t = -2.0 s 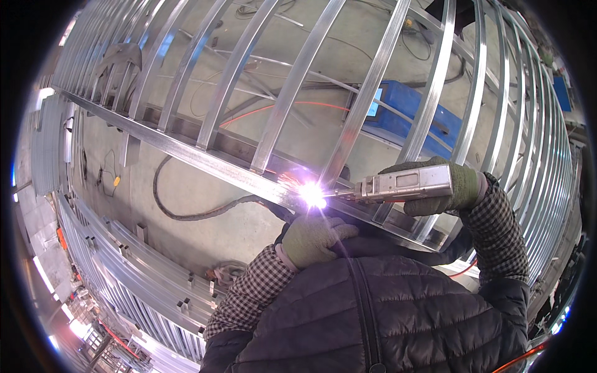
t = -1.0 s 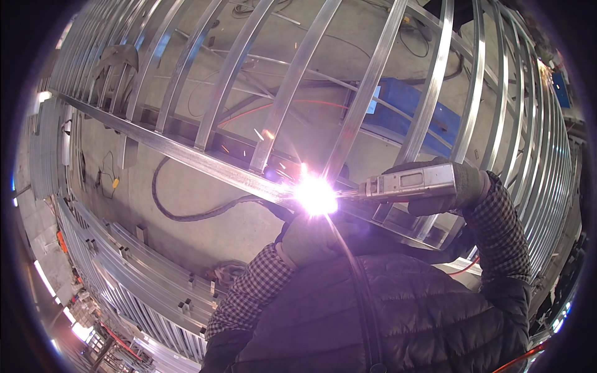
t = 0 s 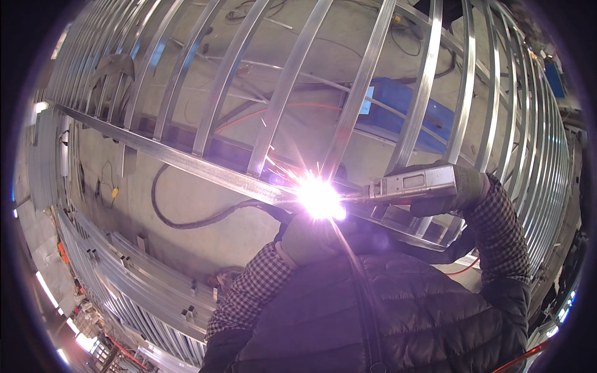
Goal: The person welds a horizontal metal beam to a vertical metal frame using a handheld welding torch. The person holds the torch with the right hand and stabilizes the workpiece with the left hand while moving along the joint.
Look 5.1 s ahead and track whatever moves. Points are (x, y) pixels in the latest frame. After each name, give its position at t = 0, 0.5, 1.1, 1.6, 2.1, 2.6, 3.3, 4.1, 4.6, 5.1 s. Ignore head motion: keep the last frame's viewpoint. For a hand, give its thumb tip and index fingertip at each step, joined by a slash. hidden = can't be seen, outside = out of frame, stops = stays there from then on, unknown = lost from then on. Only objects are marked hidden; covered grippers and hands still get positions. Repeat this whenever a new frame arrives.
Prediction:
silver handheld welding torch: (409, 185) (413, 194) (446, 205) stops
black sleeved torch cable: (375, 243) (374, 250) (404, 259) (406, 261) (409, 261) (408, 260) (408, 260) (408, 260) stops
left hand: (339, 236)/(351, 220) (336, 241)/(353, 224) (369, 263)/(388, 245) (374, 265)/(394, 246) (389, 268)/(397, 246) (389, 258)/(395, 242) (384, 256)/(393, 241) (377, 253)/(389, 240) (373, 252)/(388, 239) (375, 266)/(392, 251)
right hand: (416, 216)/(395, 186) (415, 224)/(398, 193) (450, 228)/(436, 200) (449, 233)/(435, 204) (448, 232)/(434, 208) (448, 234)/(434, 208) (451, 234)/(437, 208) (453, 234)/(437, 211) (454, 235)/(439, 210) (453, 231)/(439, 206)

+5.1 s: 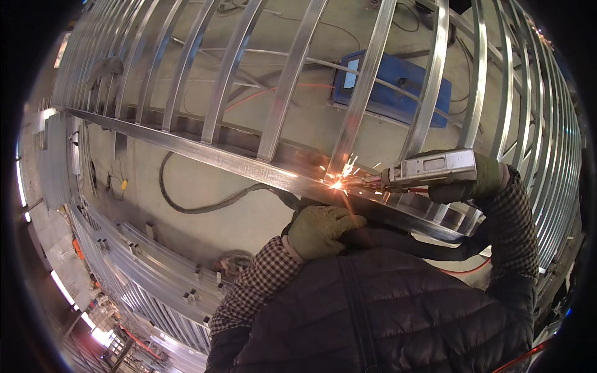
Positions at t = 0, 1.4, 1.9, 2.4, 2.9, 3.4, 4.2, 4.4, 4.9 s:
silver handheld welding torch: (425, 171) (462, 188) (462, 187) (463, 187) (463, 186) (465, 186) (466, 188) (467, 188) (479, 198)
black sleeved torch cable: (380, 239) (431, 246) (432, 245) (432, 245) (432, 243) (430, 243) (431, 243) (431, 244) (428, 251)
left hand: (345, 239)/(362, 222) (396, 255)/(413, 231) (406, 251)/(412, 232) (412, 253)/(412, 234) (408, 241)/(415, 226) (401, 241)/(406, 225) (398, 242)/(409, 223) (397, 243)/(410, 225) (396, 256)/(414, 234)
right hand: (434, 198)/(414, 167) (466, 214)/(451, 187) (467, 213)/(449, 183) (468, 212)/(450, 185) (469, 211)/(452, 186) (471, 214)/(454, 187) (472, 213)/(456, 188) (472, 213)/(457, 190) (479, 223)/(469, 196)

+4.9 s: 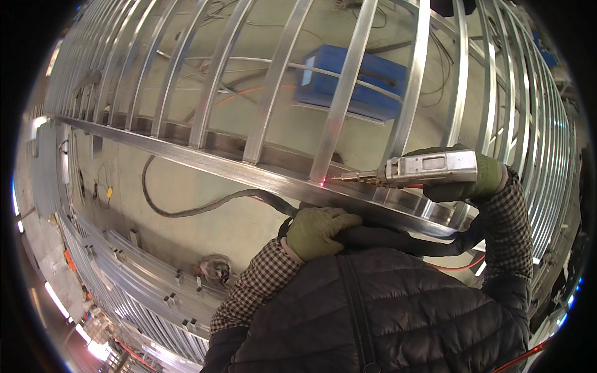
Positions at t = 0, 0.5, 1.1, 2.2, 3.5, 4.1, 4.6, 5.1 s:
silver handheld welding torch: (424, 169) (450, 186) (447, 182) (447, 179) (448, 178) (455, 186) (477, 205) (477, 205)
black sleeved torch cable: (377, 238) (407, 243) (413, 238) (414, 239) (417, 244) (415, 249) (430, 253) (440, 247)
left hand: (339, 243)/(358, 219) (373, 251)/(387, 228) (381, 249)/(394, 227) (388, 242)/(390, 229) (381, 252)/(390, 233) (385, 256)/(392, 239) (396, 257)/(414, 238) (409, 254)/(424, 234)
right hand: (430, 198)/(411, 167) (456, 210)/(440, 183) (454, 206)/(436, 180) (454, 207)/(436, 182) (456, 202)/(438, 183) (459, 211)/(444, 190) (477, 225)/(469, 209) (480, 229)/(468, 204)

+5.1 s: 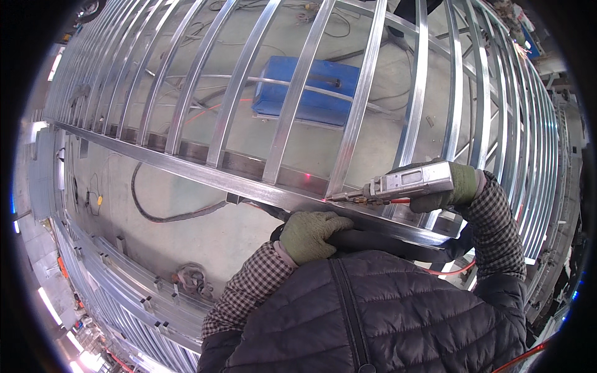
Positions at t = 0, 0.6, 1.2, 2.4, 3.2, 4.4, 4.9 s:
silver handheld welding torch: (407, 183) (406, 183) (409, 185) (409, 181) (447, 206) stops
black sleeved torch cable: (372, 241) (371, 242) (371, 242) (384, 256) (401, 265) (414, 258) (414, 258)
left hand: (332, 248)/(349, 224) (333, 246)/(344, 217) (332, 232)/(341, 209) (346, 266)/(355, 247) (367, 268)/(381, 250) (384, 259)/(396, 242) (385, 250)/(392, 239)
right hand: (416, 212)/(394, 183) (413, 211)/(392, 184) (416, 210)/(396, 188) (416, 205)/(399, 190) (448, 228)/(437, 209) stops

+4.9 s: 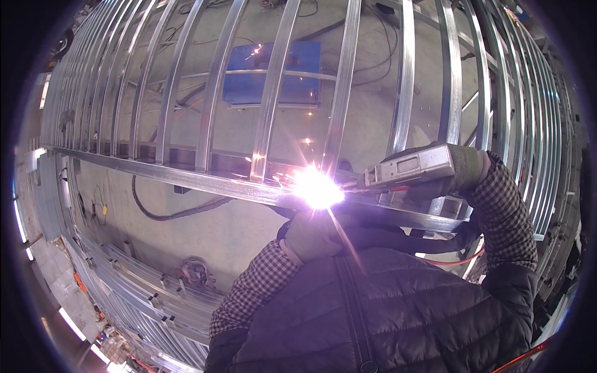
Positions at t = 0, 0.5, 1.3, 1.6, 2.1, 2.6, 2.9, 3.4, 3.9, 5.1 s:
silver handheld welding torch: (404, 170) (408, 170) (413, 173) (422, 172) (457, 191) (456, 191) (457, 191) stops
black sleeved torch cable: (375, 238) (376, 239) (381, 243) (386, 247) (417, 253) stops
left hand: (338, 230)/(345, 217) (338, 230)/(344, 217) (347, 238)/(359, 221) (351, 252)/(368, 231) (390, 254)/(404, 240) (390, 254)/(403, 238) (396, 249)/(405, 235) (396, 247)/(400, 236) (394, 249)/(398, 238) (396, 250)/(395, 242)
right hand: (414, 197)/(392, 173) (418, 198)/(396, 174) (420, 201)/(398, 174) (432, 199)/(413, 173) (463, 212)/(446, 187) (460, 213)/(443, 189) (461, 215)/(441, 187) (460, 216)/(441, 187) (462, 218)/(444, 187) (464, 217)/(450, 193)

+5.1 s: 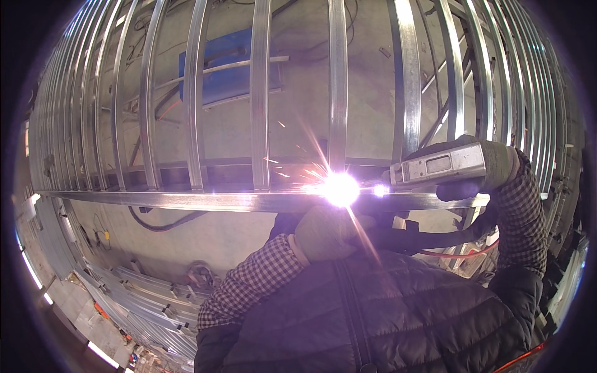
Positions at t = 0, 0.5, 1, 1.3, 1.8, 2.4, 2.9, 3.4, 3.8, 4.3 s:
silver handheld welding torch: (435, 167) (437, 167) (440, 168) (490, 206) (510, 258) (508, 190) (486, 156) (476, 149) stops
black sleeved torch cable: (389, 239) (389, 238) (387, 234) (391, 237) (390, 251) (435, 251) (451, 241) (455, 234) stops
left hand: (366, 239)/(364, 230) (361, 238)/(366, 227) (353, 237)/(367, 219) (353, 235)/(372, 215) (346, 234)/(365, 221) (402, 267)/(409, 243) (436, 256)/(435, 234) (440, 250)/(439, 227) (431, 248)/(436, 229) (428, 248)/(434, 230)
right hand: (442, 195)/(420, 166) (445, 198)/(424, 171) (448, 199)/(430, 171) (481, 233)/(483, 198) (490, 278)/(496, 262) (505, 216)/(500, 185) (489, 183)/(475, 159) (485, 172)/(467, 154) stops

